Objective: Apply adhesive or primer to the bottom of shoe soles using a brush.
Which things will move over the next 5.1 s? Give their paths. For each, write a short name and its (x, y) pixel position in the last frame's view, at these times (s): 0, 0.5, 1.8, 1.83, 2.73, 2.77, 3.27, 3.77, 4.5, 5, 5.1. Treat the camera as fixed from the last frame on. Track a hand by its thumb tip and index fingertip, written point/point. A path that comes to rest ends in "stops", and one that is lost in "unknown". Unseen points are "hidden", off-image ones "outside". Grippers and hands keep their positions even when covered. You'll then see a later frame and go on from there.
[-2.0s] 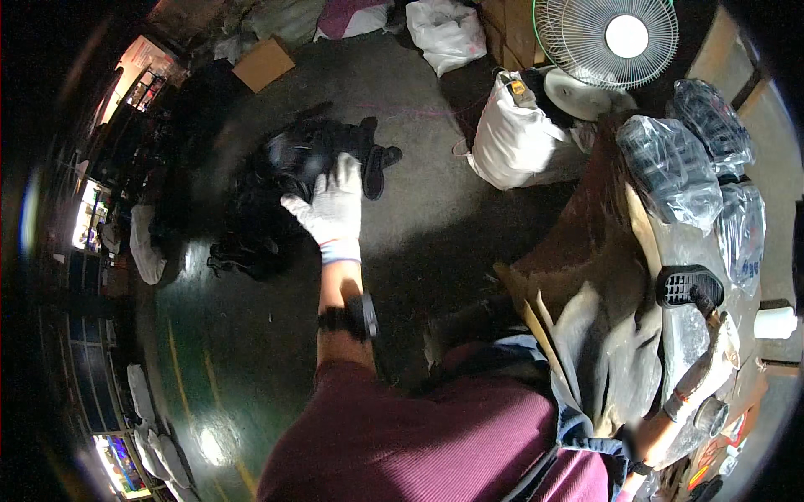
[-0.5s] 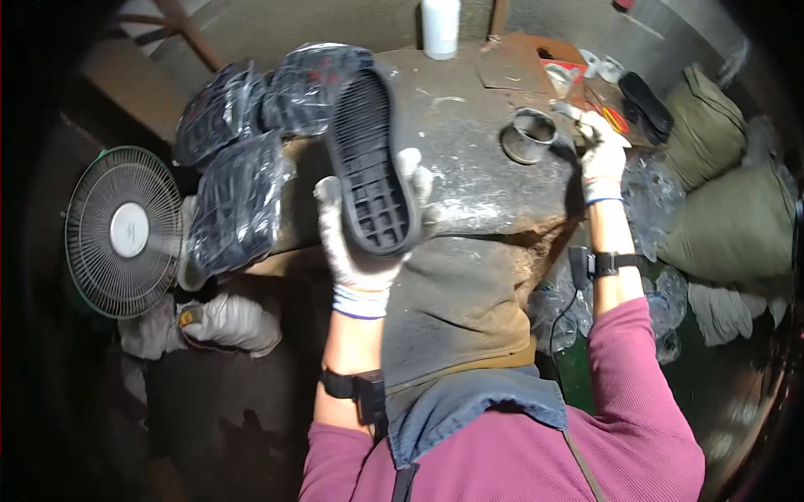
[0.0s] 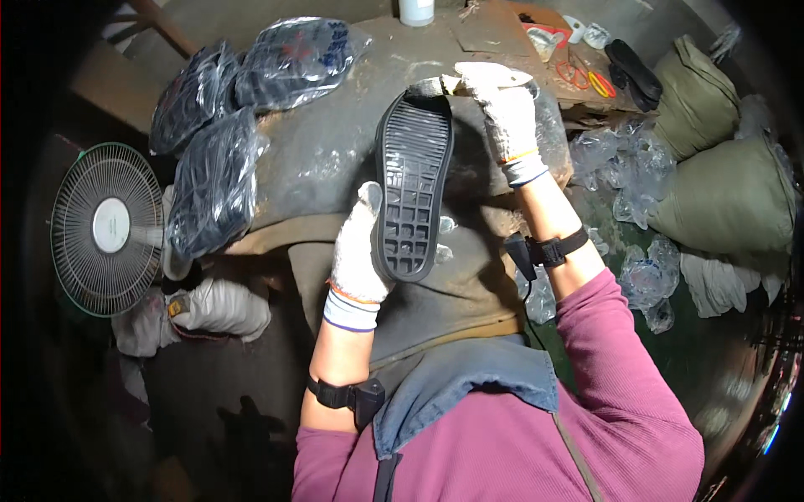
small wooden-handled glue brush: (457, 85) (415, 239) (445, 116) (448, 118) (378, 213) (378, 220) (384, 251) (392, 205) (395, 139) (471, 98) (502, 96)
black rubber shoe sole: (412, 184) (390, 178) (392, 216) (394, 214) (375, 218) (374, 218) (313, 191) (351, 187) hidden hidden hidden
left hand: (356, 188)/(412, 178) (346, 191)/(387, 172) (337, 216)/(397, 207) (338, 215)/(397, 206) (332, 233)/(372, 206) (332, 232)/(376, 204) (267, 220)/(322, 192) (338, 231)/(333, 205) outside/(243, 486) (229, 309)/(228, 292) (206, 287)/(201, 272)
right hand: (468, 91)/(459, 73) (414, 245)/(404, 227) (430, 120)/(431, 114) (436, 119)/(438, 114) (380, 226)/(371, 214) (380, 233)/(370, 222) (390, 269)/(380, 253) (383, 210)/(380, 198) (416, 127)/(401, 120) (470, 103)/(467, 85) (508, 98)/(503, 80)

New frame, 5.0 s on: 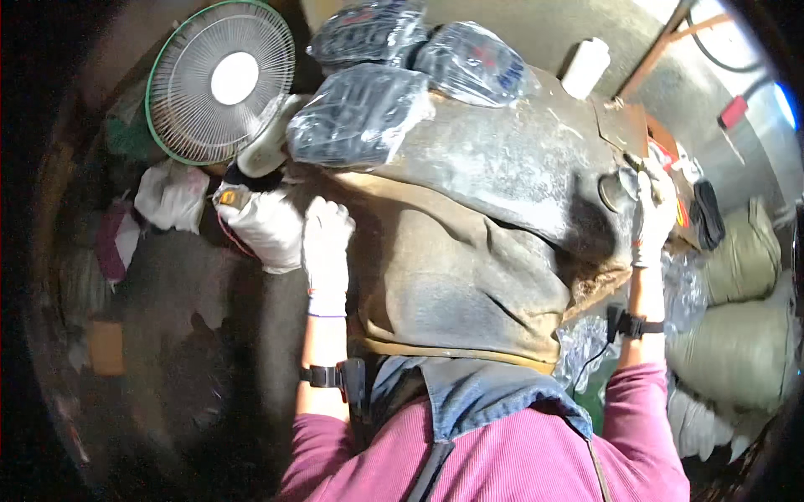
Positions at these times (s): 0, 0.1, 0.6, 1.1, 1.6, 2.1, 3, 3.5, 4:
small wooden-handled glue brush: (643, 173) (657, 185) (633, 188) (638, 193) stops
clear plastic sole bag: (359, 115) (359, 115) (349, 123) (421, 161) (489, 254) (490, 280) (501, 287) (474, 294) (473, 289)
stack of black shoe soles: (357, 115) (357, 115) (347, 123) (419, 160) (491, 248) (495, 276) (496, 281) (478, 290) (486, 268)
left hand: (316, 220)/(324, 205) (307, 183)/(308, 168) (318, 112)/(315, 114) (381, 141)/(374, 128) (511, 206)/(508, 174) (527, 232)/(530, 225) (426, 291)/(428, 288) (505, 212)/(506, 182) (438, 187)/(447, 186)
right hand: (639, 177)/(641, 163) (658, 189)/(661, 174) (648, 198)/(643, 184) (526, 146)/(542, 127) (531, 193)/(541, 183) (557, 230)/(550, 224) (504, 241)/(504, 221) (511, 198)/(510, 199) (556, 223)/(551, 226)

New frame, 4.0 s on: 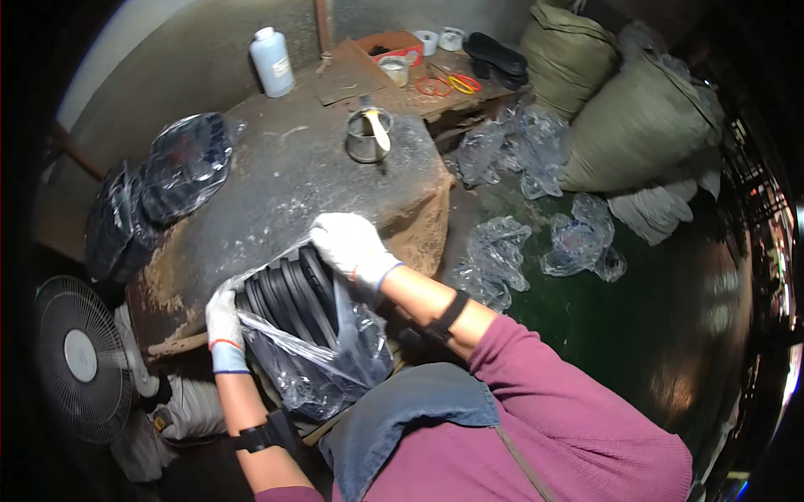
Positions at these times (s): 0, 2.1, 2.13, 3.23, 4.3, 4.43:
small wooden-handled glue brush: (374, 123) (374, 123) (374, 123) (380, 92) (319, 117) (314, 141)
clear plastic sole bag: (314, 341) (557, 102) (553, 116) hidden hidden hidden
stack of black shoe soles: (304, 320) (254, 293) (256, 291) (227, 299) stops
black rubber shoe sole: hidden hidden hidden (185, 251) (270, 255) (284, 257)
left hand: (230, 290)/(237, 279) (317, 261)/(319, 257) (317, 263)/(318, 261) (166, 254)/(188, 229) (231, 274)/(272, 245) (244, 273)/(290, 250)
right hand: (316, 234)/(319, 236) (574, 73)/(582, 63) (572, 67)/(584, 61) (375, 96)/(369, 87) (329, 130)/(321, 121) (326, 131)/(317, 128)

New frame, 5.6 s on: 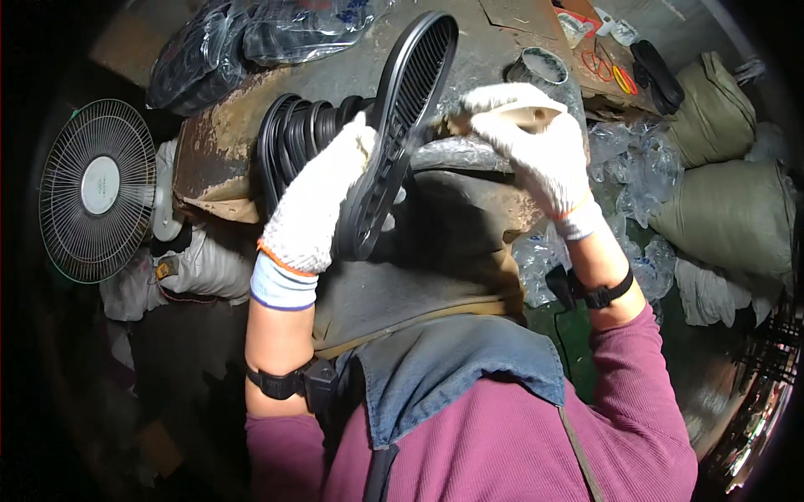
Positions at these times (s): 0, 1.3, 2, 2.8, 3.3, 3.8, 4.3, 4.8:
small wooden-handled glue brush: (484, 120) (460, 66) (387, 221) (411, 116) (341, 72) (341, 73) (552, 51) (526, 60)
stack of black shoe soles: (312, 153) (312, 153) (312, 153) (312, 153) (312, 153) (312, 153) (328, 187) (292, 168)
black rubber shoe sole: (397, 132) (389, 164) (366, 136) (346, 165) (265, 331) hidden hidden hidden
black rubber shoe sole: hidden hidden hidden hidden hidden hidden (389, 192) (430, 175)
left hand: (348, 147)/(380, 126) (336, 155)/(413, 155) (316, 147)/(371, 121) (326, 206)/(331, 165) (248, 348)/(276, 328) (230, 333)/(224, 315) (371, 130)/(348, 95) (419, 205)/(398, 156)
right hand: (477, 124)/(473, 105) (451, 88)/(452, 69) (408, 241)/(389, 217) (395, 121)/(393, 102) (366, 49)/(344, 40) (373, 68)/(363, 34) (568, 56)/(566, 41) (526, 64)/(522, 58)

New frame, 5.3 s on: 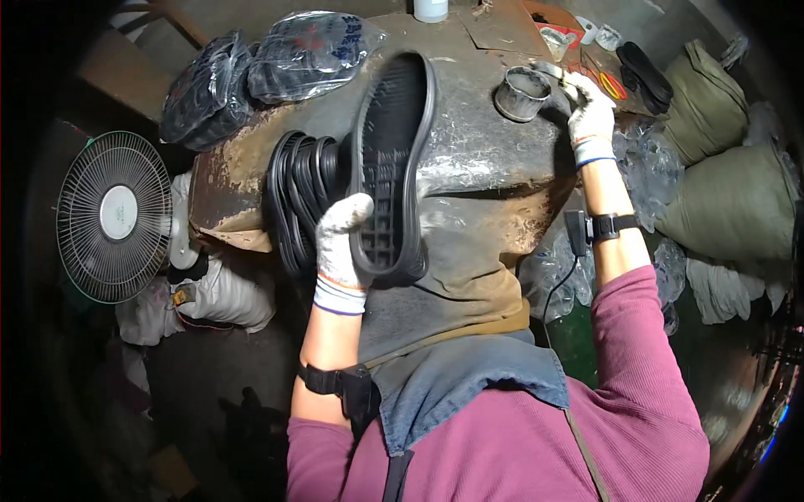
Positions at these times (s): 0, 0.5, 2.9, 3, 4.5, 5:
small wooden-handled glue brush: (563, 78) (489, 58) (436, 154) (450, 143) (427, 172) (368, 121)
black rubber shoe sole: (391, 166) (408, 149) (410, 204) (407, 205) (383, 177) (260, 320)
left hand: (352, 203)/(388, 172) (354, 162)/(417, 143) (363, 204)/(424, 191) (360, 204)/(421, 190) (366, 227)/(369, 192) (235, 358)/(259, 340)
right hand: (575, 81)/(568, 75) (507, 66)/(497, 54) (442, 154)/(435, 140) (447, 151)/(440, 136) (417, 177)/(417, 159) (368, 116)/(363, 102)

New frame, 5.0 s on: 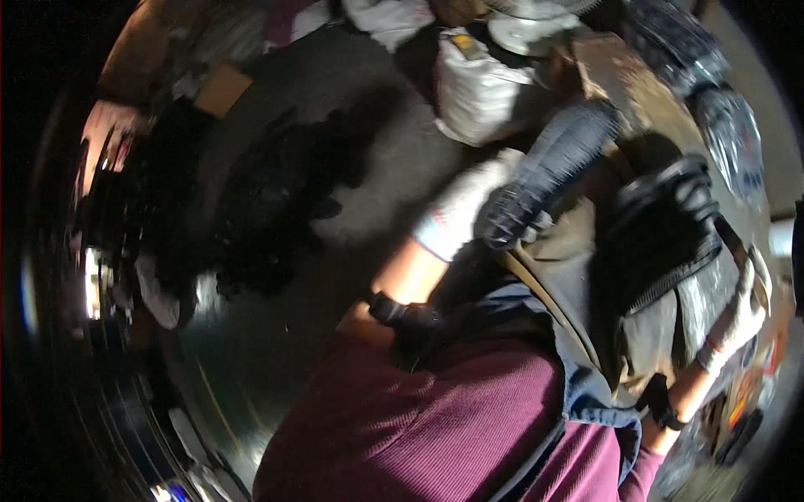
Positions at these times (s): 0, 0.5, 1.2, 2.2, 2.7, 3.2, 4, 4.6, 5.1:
small wooden-handled glue brush: (744, 260) (742, 252) (754, 343) (751, 368) (763, 311) (713, 333) (744, 334) (754, 323) (746, 306)
stack of black shoe soles: (657, 236) (657, 236) (648, 203) (675, 205) stops
black rubber shoe sole: hidden hidden (648, 262) (756, 243) (713, 299) (726, 283) (703, 298) stops
left hand: (503, 151)/(540, 180) (485, 170)/(500, 147) (684, 257)/(681, 256) (753, 217)/(757, 259) (716, 256)/(720, 305) (726, 259)/(725, 287) (701, 255)/(704, 299) (705, 260)/(707, 312) (709, 261)/(710, 316)
right hand: (750, 264)/(752, 250) (733, 271)/(739, 268) (753, 338)/(753, 338) (749, 387)/(753, 381) (763, 324)/(769, 312) (716, 337)/(720, 324) (740, 329)/(747, 324) (753, 319)/(758, 315) (745, 309)/(750, 302)

